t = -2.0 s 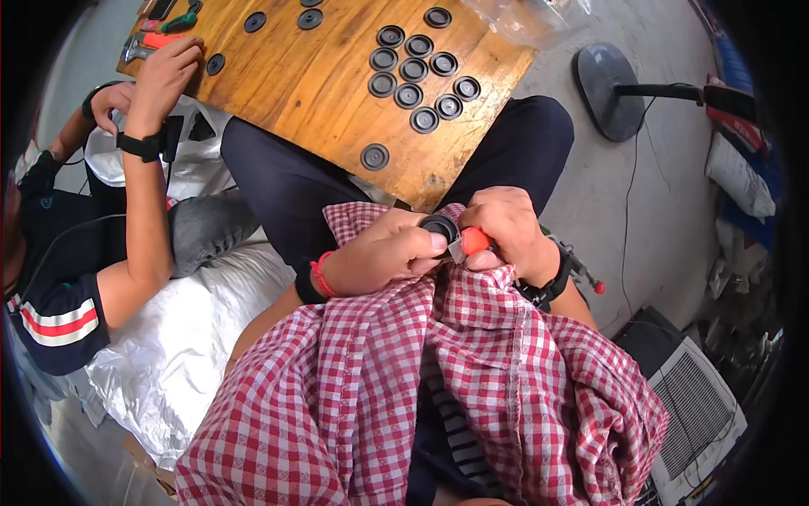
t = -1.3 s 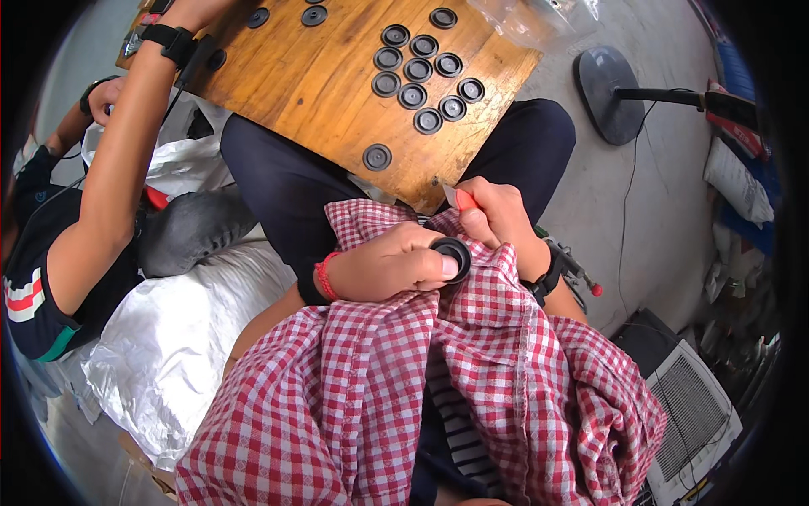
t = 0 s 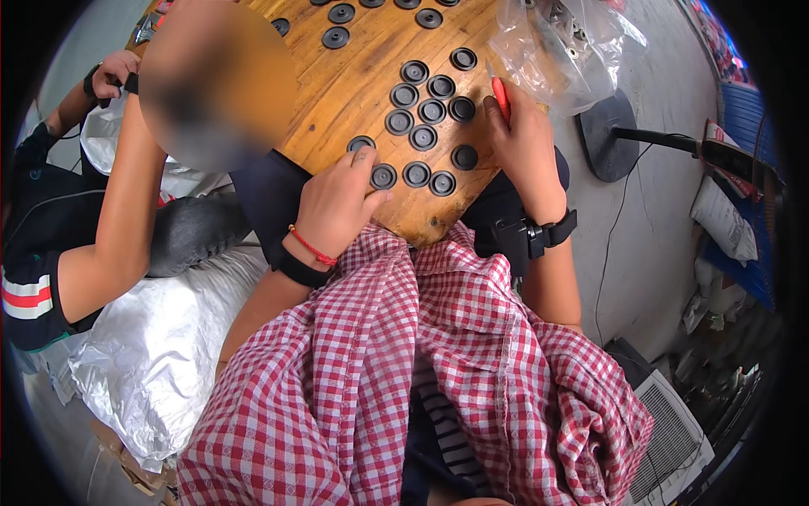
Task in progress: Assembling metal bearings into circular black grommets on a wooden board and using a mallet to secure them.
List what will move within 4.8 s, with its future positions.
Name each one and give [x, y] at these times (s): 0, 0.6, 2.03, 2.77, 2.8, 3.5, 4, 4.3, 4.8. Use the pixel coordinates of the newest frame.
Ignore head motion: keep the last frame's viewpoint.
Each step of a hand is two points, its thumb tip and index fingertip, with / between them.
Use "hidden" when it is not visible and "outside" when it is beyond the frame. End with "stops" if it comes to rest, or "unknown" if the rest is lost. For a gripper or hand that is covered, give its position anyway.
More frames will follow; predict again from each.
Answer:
red utility knife: [501, 97] [485, 23] [519, 91] [436, 223] [436, 224] [452, 191] [437, 241] [449, 200] [436, 250]
round black grommet: [362, 148] [371, 144] hidden [366, 113] stops
round black grommet: hidden hidden [407, 74] [405, 190] [405, 192] [414, 214] [403, 224] [416, 250] [403, 249]
left hand: [385, 194]/[372, 164] [395, 188]/[381, 149] [392, 98]/[396, 79] [403, 183]/[404, 206] [404, 184]/[405, 207] [419, 206]/[414, 231] [410, 215]/[406, 239] [430, 242]/[417, 264] [416, 241]/[409, 261]
right hand: [489, 104]/[497, 87] [433, 100]/[437, 73] [514, 113]/[508, 89] [418, 249]/[441, 213] [416, 250]/[440, 213] [431, 203]/[449, 199] [418, 268]/[443, 226] [434, 216]/[452, 210] [427, 272]/[444, 234]

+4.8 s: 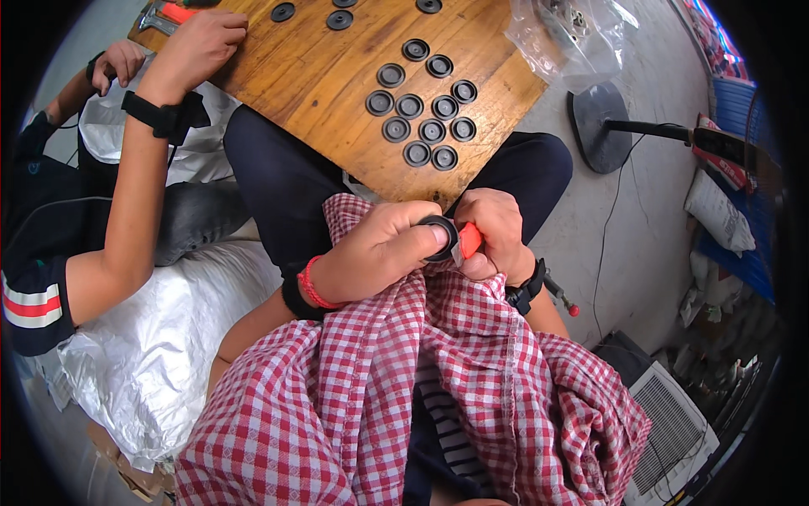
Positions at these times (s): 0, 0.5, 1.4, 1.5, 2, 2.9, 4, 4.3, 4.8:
red utility knife: [468, 240] [497, 125] outside stops
round black grommet: [436, 238] [376, 167] [433, 116] [433, 116] [433, 116] hidden hidden hidden hidden
clear plastic bag: [570, 35] [570, 35] [570, 35] [655, 71] [654, 49] [663, 144] [633, 19] outside hidden
bunch of metal bearings: [573, 23] [573, 23] [573, 23] [644, 58] [622, 50] [632, 126] [630, 141] [649, 121] [445, 55]
left hand: [442, 233]/[433, 254] [382, 165]/[365, 170] [384, 143]/[376, 141] [466, 146]/[450, 140] [612, 60]/[578, 31] [604, 75]/[608, 58] [391, 49]/[389, 54] [325, 42]/[378, 25] [360, 36]/[392, 36]
right hand: [448, 266]/[463, 229] [487, 146]/[492, 123] [683, 122]/[705, 119] [681, 114]/[686, 105] [721, 83]/[707, 57] [695, 132]/[687, 106] [680, 128]/[653, 101] [735, 132]/[698, 94] unknown

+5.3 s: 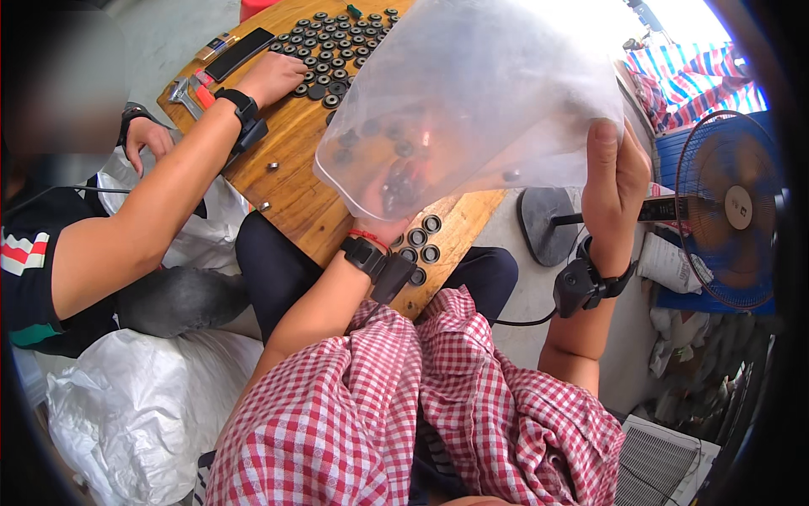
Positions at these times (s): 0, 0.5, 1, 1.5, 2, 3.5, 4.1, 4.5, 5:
clear plastic bag: [478, 111] [526, 133] [531, 254] [566, 245] stops
bunch of metal bearings: [402, 190] [393, 197] [362, 246] [388, 269] [403, 276] [394, 317] [373, 359] [400, 319] [428, 270]
left hand: [388, 163]/[407, 157] [382, 163]/[398, 156] [345, 219]/[366, 217] [389, 245]/[398, 243] [277, 168]/[274, 165] [379, 309]/[375, 292] [297, 265]/[291, 260] [370, 229]/[358, 225] [390, 217]/[383, 219]
right hand: [597, 118]/[579, 124] [660, 165]/[637, 161] [569, 269]/[574, 260] [395, 218]/[364, 217] [409, 245]/[395, 248] [395, 285]/[365, 296] [366, 332]/[353, 356] [394, 297]/[386, 319] [426, 262]/[422, 280]

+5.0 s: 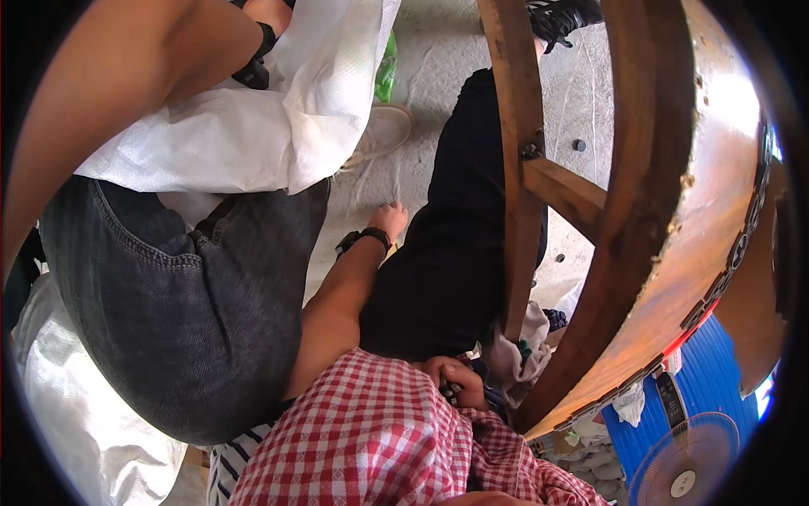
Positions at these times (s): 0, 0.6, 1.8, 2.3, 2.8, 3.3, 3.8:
bunch of metal bearings: [450, 392] [418, 388] [472, 438] [465, 427] [475, 433] [475, 426] [493, 420]
silver metal bearing: hidden hidden hidden [605, 256] [605, 256] [618, 472] [567, 416]
left hand: [408, 212]/[397, 210] [395, 210]/[401, 208] [493, 382]/[520, 396] [484, 395]/[526, 402] [487, 402]/[530, 410] [486, 394]/[528, 405] [512, 391]/[553, 389]
right hand: [450, 366]/[434, 391] [428, 356]/[406, 376] [459, 453]/[492, 446] [485, 441]/[513, 437] [625, 398]/[649, 378] [612, 450]/[631, 436] [555, 410]/[573, 404]

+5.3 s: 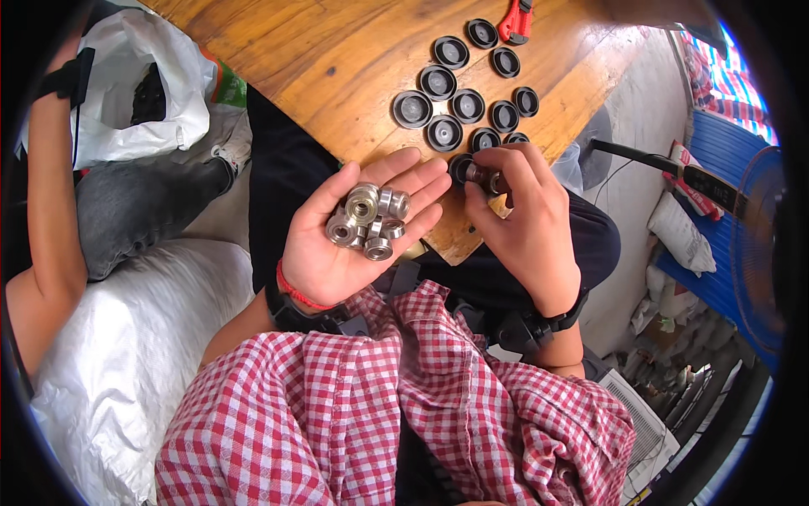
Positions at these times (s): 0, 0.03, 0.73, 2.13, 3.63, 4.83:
bunch of metal bearings: [368, 219] [368, 219] [366, 216] hidden [384, 211] [369, 204]
silver metal bearing: hidden hidden hidden [548, 141] [524, 142] [524, 142]
silver metal bearing: hidden hidden hidden hidden [483, 167] [489, 138]
right hand: [480, 191]/[487, 164] [480, 189]/[487, 163] [448, 202]/[454, 168] [542, 150]/[552, 137] [483, 183]/[499, 158] [421, 226]/[424, 188]

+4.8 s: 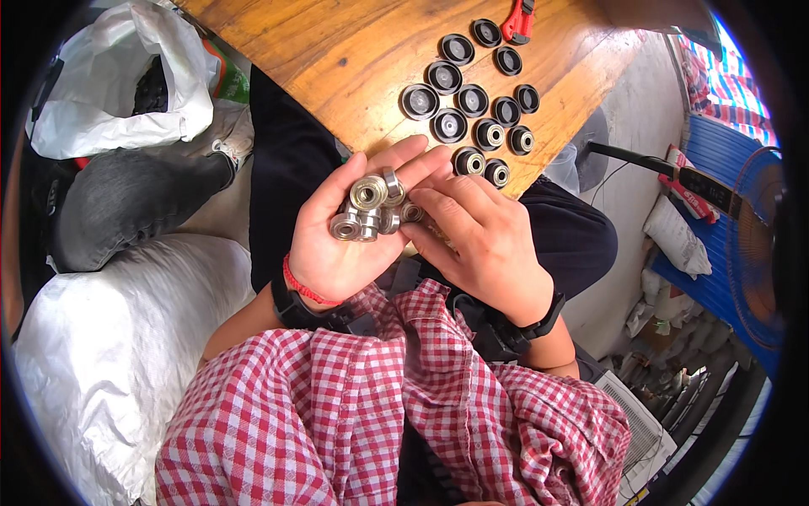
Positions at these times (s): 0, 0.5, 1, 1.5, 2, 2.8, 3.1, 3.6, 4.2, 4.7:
bunch of metal bearings: [369, 206] [362, 206] [355, 206] hidden hidden [379, 232] [383, 231] [381, 223] [378, 214] [406, 208]
silver metal bearing: [412, 213] [467, 139] [476, 139] stops
silver metal bearing: [389, 220] [387, 219] [384, 219] [452, 114] [440, 118] [420, 108] stops
silver metal bearing: hidden hidden [377, 184] hidden hidden [417, 215] [499, 177] [502, 122] [476, 104] [476, 104]
right hand: [420, 228]/[423, 190] [466, 156]/[479, 135] [418, 209]/[435, 182] [457, 137]/[472, 112] [446, 131]/[454, 110] [430, 235]/[416, 192] [490, 193]/[501, 153] [506, 139]/[514, 117] [411, 213]/[401, 170] [488, 106]/[498, 82]

